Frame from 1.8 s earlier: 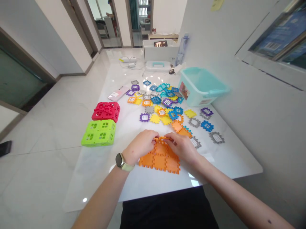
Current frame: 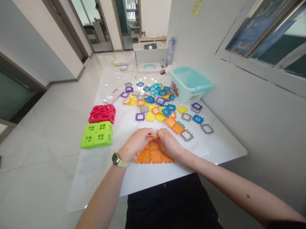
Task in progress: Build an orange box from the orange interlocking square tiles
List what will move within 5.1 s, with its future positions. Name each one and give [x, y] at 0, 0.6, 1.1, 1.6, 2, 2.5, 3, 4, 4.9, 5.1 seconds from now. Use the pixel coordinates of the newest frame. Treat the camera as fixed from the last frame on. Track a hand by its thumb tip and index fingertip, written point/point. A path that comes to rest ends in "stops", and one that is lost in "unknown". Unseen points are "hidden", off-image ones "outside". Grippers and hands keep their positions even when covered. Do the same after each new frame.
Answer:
orange tile base panel: [154, 153] [144, 143] [147, 143] [145, 143] [146, 142] [144, 139] [151, 146] [148, 148] [147, 151] [147, 151]
orange window tile: [153, 136] [141, 130] [143, 130] [141, 129] [139, 129] [136, 126] [143, 134] [143, 160] [143, 161] [144, 162]
orange two-tile strip: [167, 157] [151, 138] [154, 134] [154, 127] [154, 122] [160, 122] stops
orange two-tile strip: [175, 125] [175, 125] [175, 125] [175, 125] [175, 125] [176, 124] [176, 120] [174, 116] stops
orange window tile: [172, 115] [172, 115] [172, 115] [172, 115] [172, 115] [173, 115] [175, 111] [147, 131] stops
left hand: [151, 137]/[151, 139] [142, 132]/[141, 131] [144, 130]/[144, 133] [144, 134]/[150, 125] [145, 131]/[147, 124] [141, 128]/[142, 124] [147, 136]/[148, 130] [142, 136]/[148, 135] stops
right hand: [157, 137]/[157, 140] [163, 134]/[161, 127] [157, 136]/[153, 122] [153, 131]/[144, 125] [157, 123]/[155, 119] [170, 116]/[172, 113] [177, 108]/[178, 108] [151, 131]/[149, 129] [153, 134]/[148, 126] [154, 136]/[147, 128]

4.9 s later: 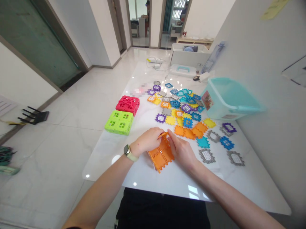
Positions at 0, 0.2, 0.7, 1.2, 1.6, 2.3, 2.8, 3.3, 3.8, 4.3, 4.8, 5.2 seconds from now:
orange tile base panel: [161, 155] [161, 156] [161, 157] [162, 156] [161, 155] [159, 152] [155, 156] [155, 150] [154, 149] [157, 149] [158, 152] [156, 155]
orange window tile: [153, 163] [154, 165] [155, 166] [154, 165] [154, 164] [157, 163] [156, 169] [160, 161] [159, 160] [162, 161] [162, 164] [161, 166]
orange window tile: [164, 135] [163, 136] [163, 137] [164, 138] [165, 137] [161, 137] [159, 141] [156, 135] [155, 133] [155, 135] [157, 135] [157, 138]
orange window tile: [165, 105] [165, 105] [165, 105] [165, 105] [165, 105] [165, 104] [166, 105] [172, 104] [196, 109] [172, 133] [165, 136] [162, 139]
left hand: [160, 138]/[164, 140] [160, 137]/[163, 141] [160, 139]/[162, 141] [161, 141]/[164, 140] [164, 137]/[171, 136] [161, 143]/[165, 139] [159, 146]/[159, 142] [157, 139]/[159, 136] [159, 137]/[162, 131] [156, 139]/[161, 135] [157, 138]/[162, 137] [161, 141]/[161, 139]
right hand: [170, 141]/[167, 131] [171, 143]/[166, 133] [170, 144]/[165, 132] [172, 142]/[167, 132] [171, 144]/[167, 138] [165, 109]/[164, 102] [168, 108]/[167, 102] [173, 107]/[174, 104] [199, 110]/[194, 109] [173, 137]/[169, 125] [167, 138]/[162, 132] [166, 144]/[162, 132]

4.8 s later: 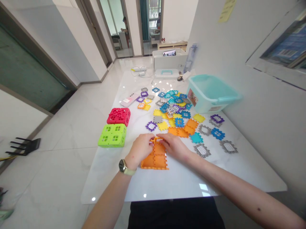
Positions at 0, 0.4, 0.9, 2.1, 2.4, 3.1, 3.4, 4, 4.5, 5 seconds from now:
orange tile base panel: [155, 157] [154, 160] [154, 160] [153, 161] [153, 160] [155, 151] [158, 154] stops
orange window tile: [161, 168] [160, 170] [160, 170] [158, 175] [158, 173] [164, 155] [167, 157] [169, 158] [165, 160] [166, 161]
orange window tile: [159, 139] [156, 143] [158, 143] [158, 148] [157, 147] [147, 136] [152, 138] [155, 137] stops
orange window tile: [170, 115] [170, 115] hidden hidden hidden [169, 137] [169, 139] [168, 136] [166, 138] [164, 141]
left hand: [152, 144]/[157, 141] [156, 145]/[156, 143] [156, 146]/[154, 147] [157, 155]/[154, 147] [156, 152]/[153, 143] [148, 140]/[152, 135] [152, 141]/[157, 132] [153, 141]/[161, 132] [155, 139]/[162, 135] [155, 140]/[162, 139]
right hand: [162, 141]/[156, 136] [162, 147]/[155, 137] [161, 146]/[159, 146] [168, 119]/[170, 118] [169, 116]/[170, 119] [175, 139]/[168, 139] [170, 137]/[167, 130] [167, 136]/[165, 133] [163, 142]/[160, 134] [166, 146]/[162, 144]

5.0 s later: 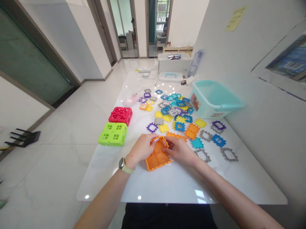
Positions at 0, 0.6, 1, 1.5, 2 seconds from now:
orange window tile: [164, 143] [163, 143] [159, 144] [153, 142] [151, 142]
orange window tile: [143, 106] [143, 106] [143, 106] [144, 106] [169, 136]
left hand: [155, 142]/[162, 141] [155, 141]/[162, 139] [157, 144]/[162, 142] [148, 139]/[158, 140] [153, 144]/[159, 140]
right hand: [166, 149]/[161, 146] [163, 150]/[157, 139] [154, 115]/[153, 113] [146, 110]/[146, 110] [173, 132]/[170, 132]

